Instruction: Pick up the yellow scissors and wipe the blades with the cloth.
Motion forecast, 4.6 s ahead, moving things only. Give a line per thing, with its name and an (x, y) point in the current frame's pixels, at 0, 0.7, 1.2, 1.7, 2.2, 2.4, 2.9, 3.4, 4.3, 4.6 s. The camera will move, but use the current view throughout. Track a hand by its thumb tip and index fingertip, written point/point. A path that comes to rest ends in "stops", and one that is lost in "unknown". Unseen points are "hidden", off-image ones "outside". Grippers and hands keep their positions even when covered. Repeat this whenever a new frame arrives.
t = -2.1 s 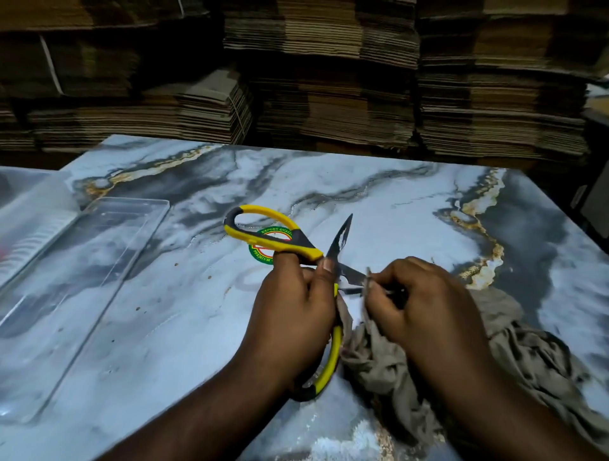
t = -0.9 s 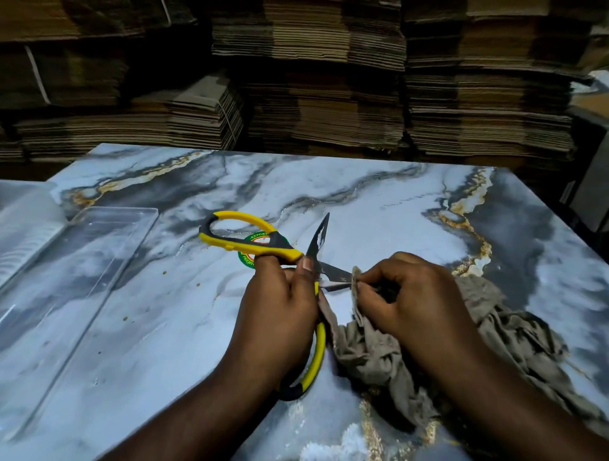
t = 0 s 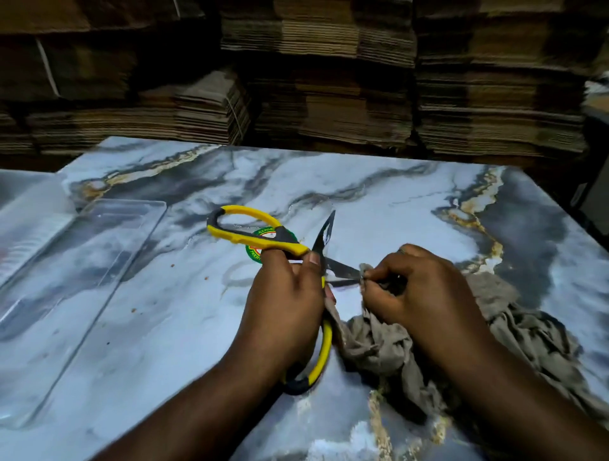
grey-brown cloth: (438, 349) (429, 346) (443, 337) (427, 340) (429, 336) (429, 335) (428, 342) (434, 351) (427, 349) (427, 351)
left hand: (309, 245)/(305, 259) (311, 242)/(304, 261) (309, 247)/(307, 259) (305, 246)/(312, 249) (317, 256)/(314, 259) (317, 257)/(316, 263) (316, 247)/(310, 263) stops
right hand: (365, 283)/(367, 286) (358, 279)/(360, 284) (380, 271)/(382, 279) (353, 274)/(350, 276) (342, 271)/(345, 275) (341, 267)/(335, 265) (336, 272)/(329, 268) (332, 287)/(339, 293) (332, 277)/(342, 287) (337, 276)/(332, 280)

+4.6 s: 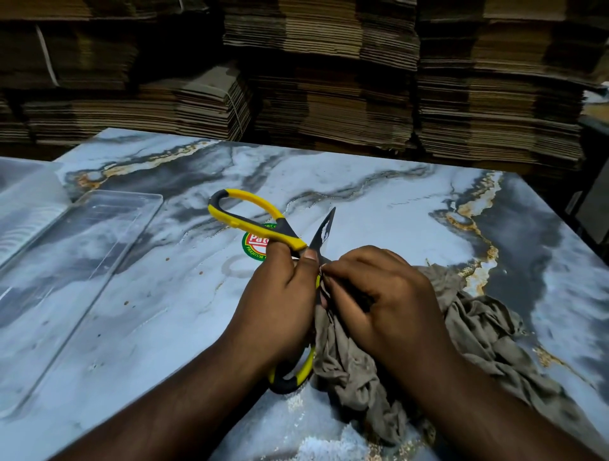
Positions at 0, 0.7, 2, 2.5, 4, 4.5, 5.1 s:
yellow and black scissors: (306, 256) (304, 255) (300, 254) (298, 252) (291, 250) (290, 247) (295, 250)
grey-brown cloth: (422, 352) (422, 335) (435, 349) (428, 331) (427, 332) (426, 334) (422, 334)
left hand: (310, 243)/(309, 262) (306, 243)/(304, 263) (302, 241)/(300, 255) (302, 238)/(299, 250) (292, 239)/(292, 253) (290, 237)/(290, 254) (299, 238)/(296, 253)
right hand: (333, 275)/(328, 278) (332, 273)/(329, 269) (360, 281)/(355, 279) (357, 272)/(357, 274) (357, 266)/(357, 272) (357, 267)/(355, 269) (345, 268)/(348, 273)

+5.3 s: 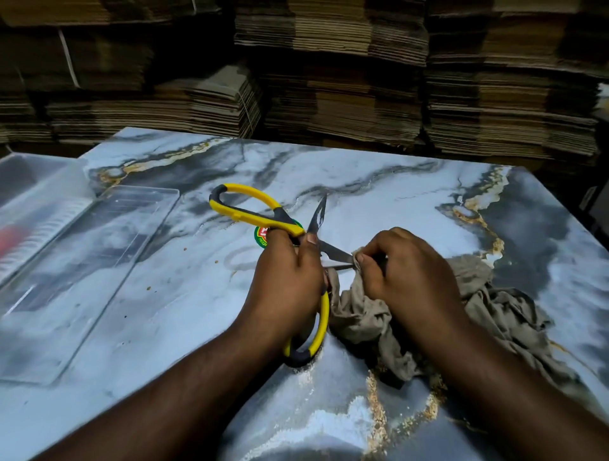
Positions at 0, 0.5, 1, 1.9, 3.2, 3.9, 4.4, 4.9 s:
yellow and black scissors: (307, 241) (305, 242) (297, 238) (299, 232) stops
left hand: (310, 229)/(307, 241) (307, 228)/(306, 241) (299, 226)/(301, 240) (298, 221)/(302, 236) (295, 219)/(308, 250) (301, 218)/(306, 240) stops
right hand: (360, 254)/(363, 260) (345, 260)/(353, 268) (365, 257)/(369, 262) (362, 243)/(356, 251) (367, 239)/(364, 242) (397, 228)/(394, 226) (396, 224)/(394, 221) (369, 252)/(370, 249)

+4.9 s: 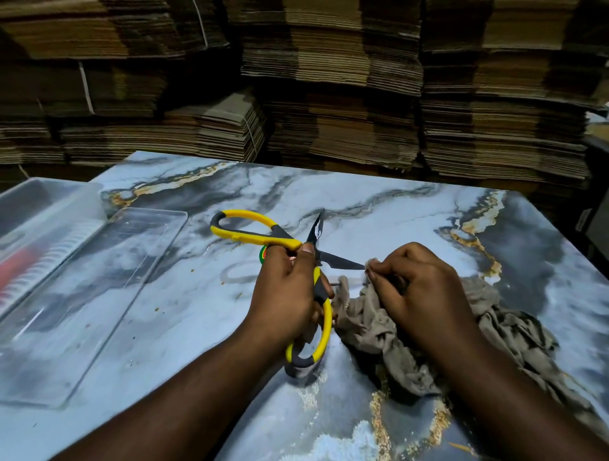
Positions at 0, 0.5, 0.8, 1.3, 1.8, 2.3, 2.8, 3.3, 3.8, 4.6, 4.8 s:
yellow and black scissors: (306, 255) (332, 267) (339, 273) (339, 273) (336, 271) (337, 274) (338, 275) (339, 276) (328, 268) (345, 278) (343, 277)
grey-brown cloth: (436, 333) (426, 324) (416, 346) (416, 333) (427, 330) (421, 330) (430, 316) (429, 325) (447, 303) (438, 311) (430, 298)
left hand: (306, 243)/(308, 261) (335, 257)/(334, 272) (344, 265)/(343, 277) (344, 267)/(339, 282) (339, 262)/(334, 281) (340, 265)/(339, 279) (346, 267)/(340, 281) (347, 270)/(338, 286) (333, 258)/(329, 276) (349, 273)/(341, 288) (349, 273)/(341, 288)
right hand: (371, 275)/(371, 272) (428, 237)/(428, 231) (359, 273)/(354, 261) (370, 261)/(364, 255) (385, 246)/(390, 235) (359, 273)/(355, 257) (367, 258)/(373, 260) (361, 273)/(363, 275) (438, 238)/(438, 232) (395, 247)/(397, 243) (411, 237)/(418, 230)

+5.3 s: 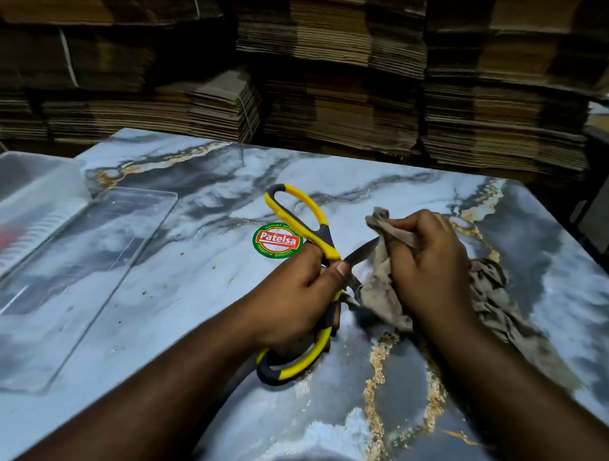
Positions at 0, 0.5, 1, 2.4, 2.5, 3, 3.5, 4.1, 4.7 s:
grey-brown cloth: (438, 290) (453, 293) (448, 294) (433, 296) (434, 301) (437, 299) (435, 304) (441, 330) (441, 330)
left hand: (342, 262)/(332, 279) (345, 264)/(335, 281) (344, 263)/(333, 279) (343, 259)/(334, 275) (345, 260)/(336, 274) (347, 264)/(338, 279) (334, 254)/(333, 274) (325, 255)/(337, 272) (320, 256)/(335, 270)
right hand: (395, 235)/(391, 235) (405, 232)/(399, 227) (399, 235)/(385, 220) (388, 239)/(384, 228) (382, 248)/(377, 238) (418, 238)/(411, 221) (409, 242)/(405, 232) (361, 283)/(344, 276) (397, 264)/(380, 262)

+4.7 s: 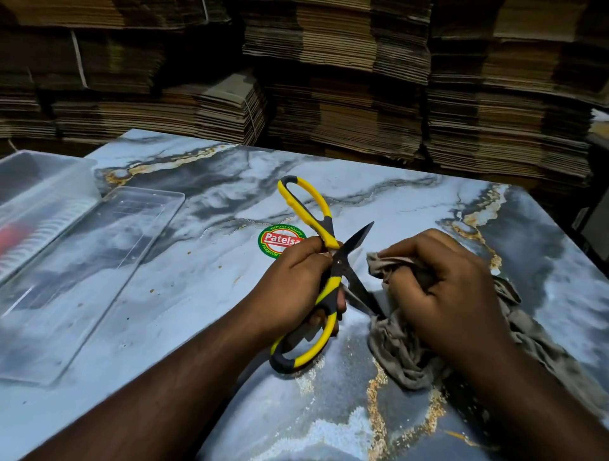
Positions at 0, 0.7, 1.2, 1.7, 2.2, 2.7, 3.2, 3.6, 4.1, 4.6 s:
yellow and black scissors: (337, 259) (337, 262) (332, 257) (319, 241) (306, 223) (348, 269) (326, 259) (328, 253) (364, 235) (333, 231)
grey-brown cloth: (443, 331) (442, 333) (438, 326) (424, 328) (432, 315) (461, 280) (421, 366) (402, 375) (414, 367) (395, 376)
left hand: (325, 257)/(339, 270) (337, 261)/(345, 264) (332, 251)/(338, 258) (318, 233)/(322, 246) (310, 218)/(314, 225) (345, 274)/(328, 255) (320, 265)/(315, 244) (314, 258)/(309, 242) (297, 231)/(268, 229) (324, 213)/(332, 219)
right hand: (400, 266)/(383, 263) (374, 276)/(363, 270) (397, 258)/(387, 244) (366, 285)/(359, 271) (409, 260)/(402, 247) (493, 219)/(489, 206) (379, 282)/(372, 284) (343, 299)/(350, 304) (374, 286)/(381, 288) (361, 301)/(362, 298)

